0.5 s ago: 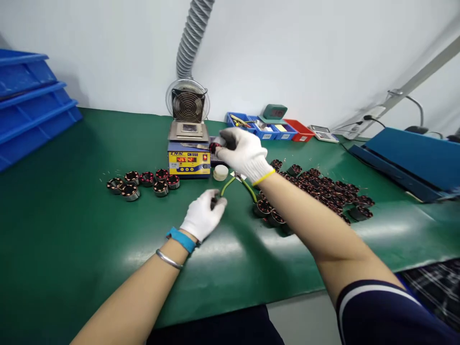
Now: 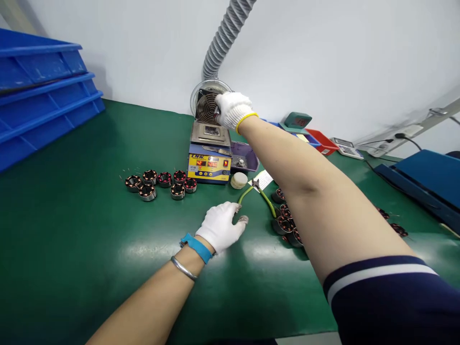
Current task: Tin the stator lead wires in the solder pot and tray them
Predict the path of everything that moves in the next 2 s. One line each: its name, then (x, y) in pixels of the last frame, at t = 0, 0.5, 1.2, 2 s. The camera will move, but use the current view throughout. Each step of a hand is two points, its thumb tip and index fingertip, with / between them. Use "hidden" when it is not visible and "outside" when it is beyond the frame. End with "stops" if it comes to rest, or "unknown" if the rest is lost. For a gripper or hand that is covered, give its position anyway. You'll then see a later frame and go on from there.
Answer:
black stator with copper windings: (218, 116) (213, 122) (217, 142) (228, 137)
left hand: (223, 217)/(219, 208) (223, 217)/(219, 208) (211, 196)/(198, 178) (213, 202)/(199, 180)
right hand: (197, 118)/(198, 107) (191, 123)/(192, 114) (199, 139)/(199, 134) (206, 142)/(205, 131)

